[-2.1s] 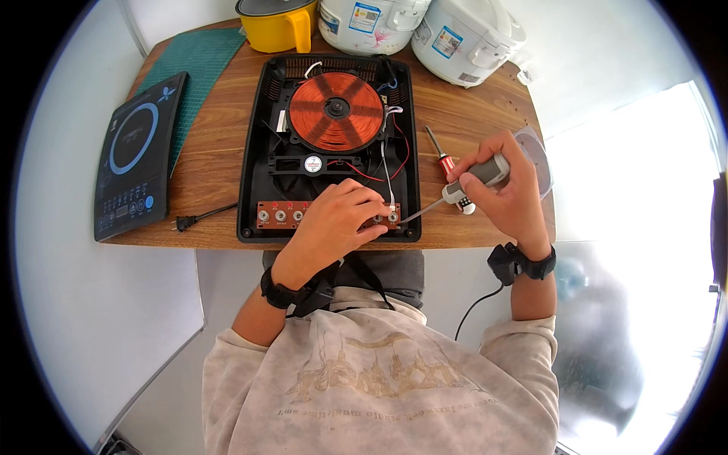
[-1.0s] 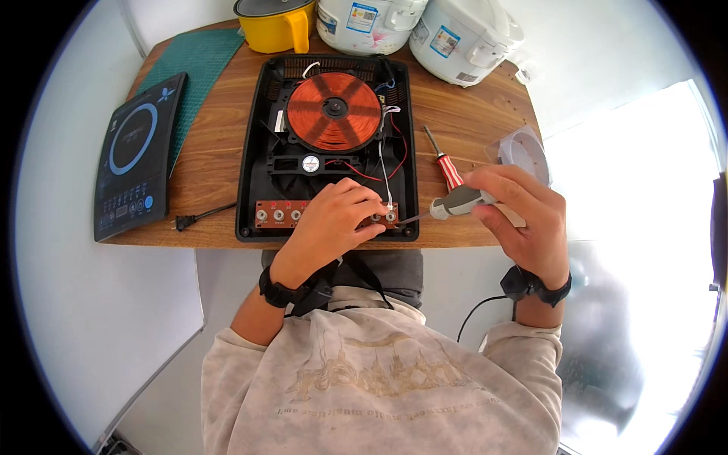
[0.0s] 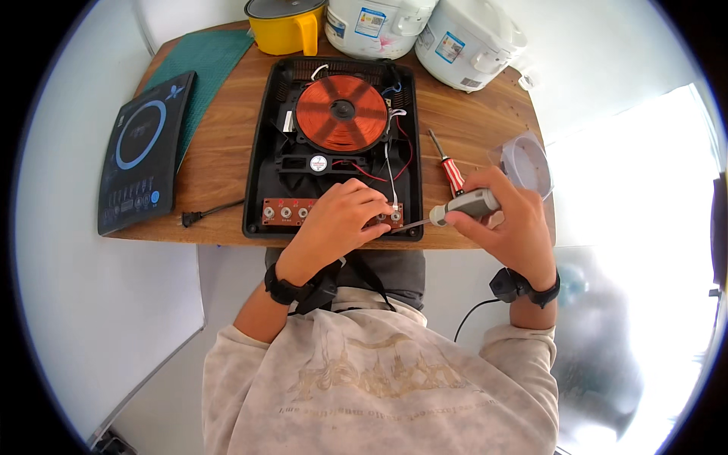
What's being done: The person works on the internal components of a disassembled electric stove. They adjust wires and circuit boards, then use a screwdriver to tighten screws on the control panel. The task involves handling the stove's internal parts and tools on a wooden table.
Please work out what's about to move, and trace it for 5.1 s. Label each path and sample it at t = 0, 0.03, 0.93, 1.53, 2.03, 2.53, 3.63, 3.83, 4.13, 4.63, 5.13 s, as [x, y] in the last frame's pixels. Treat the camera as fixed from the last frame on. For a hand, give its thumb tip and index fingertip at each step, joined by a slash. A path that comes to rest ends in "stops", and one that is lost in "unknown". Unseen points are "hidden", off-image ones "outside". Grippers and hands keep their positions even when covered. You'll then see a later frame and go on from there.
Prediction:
gray-handled screwdriver: [457, 209] [460, 212] [508, 207] [502, 210] [497, 221] [482, 231] [504, 212] [504, 208] [506, 207] [497, 207] [493, 205]
left hand: [386, 231]/[389, 214] [386, 231]/[390, 215] [417, 226]/[424, 205] [414, 227]/[420, 206] [412, 231]/[418, 210] [408, 232]/[414, 211] [411, 232]/[415, 209] [414, 229]/[419, 206] [414, 223]/[419, 204] stops
right hand: [455, 218]/[471, 196] [458, 218]/[474, 196] [512, 213]/[521, 194] [506, 218]/[517, 198] [504, 231]/[511, 212] [487, 245]/[488, 226] [516, 220]/[525, 201] [516, 221]/[521, 201] [519, 218]/[521, 198] [511, 219]/[513, 201] [509, 213]/[511, 192]

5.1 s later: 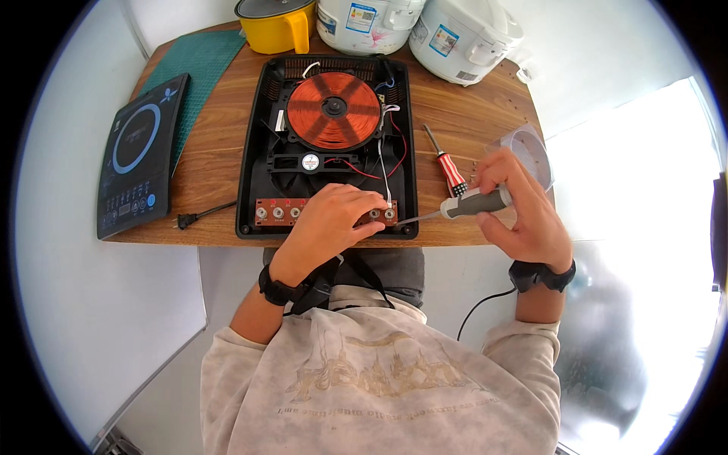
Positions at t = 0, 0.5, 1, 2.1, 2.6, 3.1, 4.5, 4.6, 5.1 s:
gray-handled screwdriver: [463, 205] [434, 177] [417, 175] [464, 200] [485, 137] [438, 143] stops
stars-and-stripes screwdriver: [450, 171] [450, 171] [450, 171] [450, 171] [450, 171] [455, 150] [417, 169] [416, 174] [420, 181]
left hand: [380, 227]/[385, 207] [371, 223]/[375, 202] [360, 220]/[363, 199] [373, 225]/[376, 202] [386, 218]/[389, 195] [385, 208]/[387, 186] [366, 211]/[369, 191] stops
right hand: [484, 213]/[484, 190] [443, 183]/[433, 149] [424, 183]/[424, 156] [466, 201]/[493, 178] [482, 147]/[503, 153] [460, 162]/[478, 162] [459, 181]/[472, 167] [457, 183]/[472, 170] [454, 191]/[469, 176]

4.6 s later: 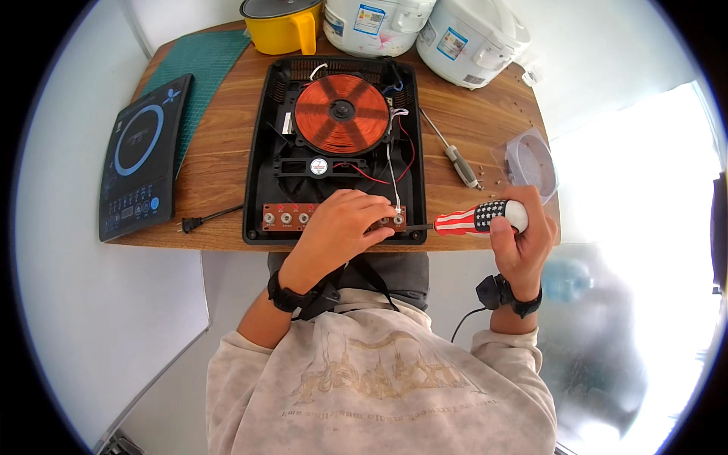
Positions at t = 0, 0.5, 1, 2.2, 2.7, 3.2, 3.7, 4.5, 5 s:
stars-and-stripes screwdriver: [464, 222] [467, 228] [460, 244] [456, 243] [468, 250] [426, 260] [453, 281] [612, 266] [573, 189]
left hand: [390, 234]/[393, 213] [392, 236]/[395, 216] [393, 243]/[395, 222] [397, 250]/[397, 229] [400, 249]/[402, 229] [379, 261]/[382, 242] [385, 268]/[386, 247] [485, 236]/[486, 213] [472, 193]/[474, 175]
right hand: [487, 214]/[501, 201] [485, 223]/[499, 207] [463, 249]/[468, 208] [445, 246]/[466, 195] [446, 251]/[470, 210] [434, 255]/[443, 216] [433, 290]/[473, 236] [593, 274]/[614, 263] [582, 195]/[592, 194]

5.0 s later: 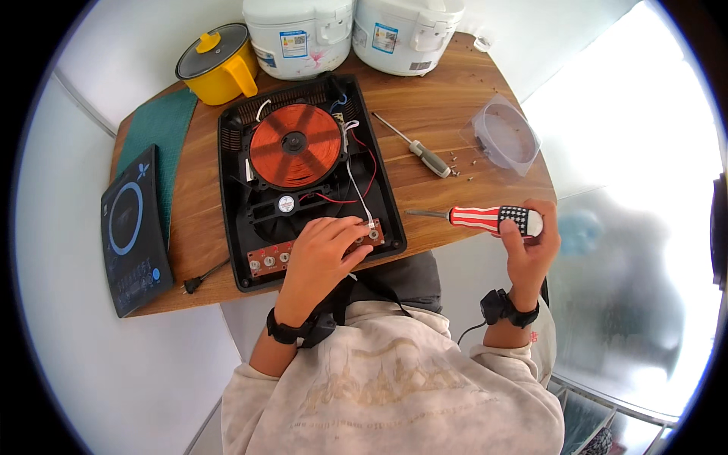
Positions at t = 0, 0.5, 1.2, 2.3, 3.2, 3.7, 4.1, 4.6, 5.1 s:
stars-and-stripes screwdriver: [480, 218] [491, 198] [503, 164] [427, 222] [401, 199] [394, 201] stops
left hand: [367, 249]/[363, 231] [399, 230]/[395, 211] [401, 229]/[398, 209] [279, 262]/[285, 239] [174, 298]/[171, 288] [175, 292]/[172, 281] [169, 290]/[167, 282] [173, 287]/[172, 280] [176, 295]/[169, 287]
right hand: [502, 216]/[519, 208] [526, 188]/[536, 185] [527, 162]/[541, 155] [433, 235]/[448, 207] [362, 240]/[377, 229] [253, 278]/[246, 263] [220, 287]/[211, 274] [224, 282]/[217, 270] [231, 289]/[225, 277]

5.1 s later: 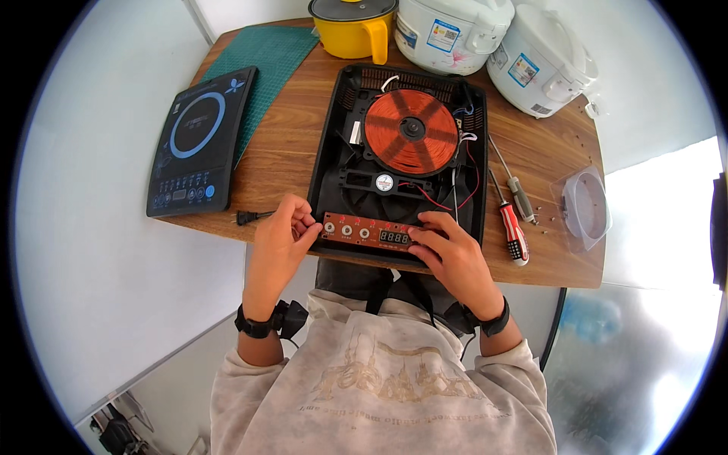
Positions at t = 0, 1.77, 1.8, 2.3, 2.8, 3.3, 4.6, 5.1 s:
left hand: [317, 227]/[313, 214] [337, 212]/[341, 203] [336, 212]/[340, 203] [333, 218]/[337, 209] [342, 219]/[343, 212] [350, 220]/[352, 212] [366, 219]/[364, 212] [387, 228]/[391, 214]
right hand: [412, 251]/[414, 236] [429, 248]/[428, 235] unknown

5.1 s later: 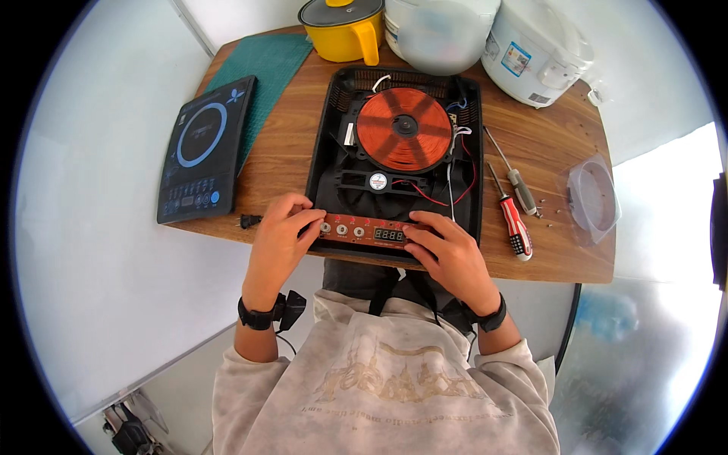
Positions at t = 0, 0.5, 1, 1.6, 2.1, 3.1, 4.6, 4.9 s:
gray-handled screwdriver: [516, 181] [516, 181] [553, 207] [442, 228] [135, 346] [175, 257] [169, 281] [160, 292]
left hand: [316, 225]/[319, 212] [350, 250]/[354, 231] [325, 282]/[323, 259] [218, 310]/[213, 299] [195, 331]/[187, 315] [209, 285]/[207, 267] [208, 299]/[206, 282] [207, 303]/[204, 285]
right hand: [410, 248]/[409, 234] [519, 248]/[529, 225] [557, 229]/[567, 213] [445, 260]/[461, 230] [123, 343]/[125, 337] [171, 249]/[170, 240] [160, 276]/[165, 263] [154, 290]/[153, 275]

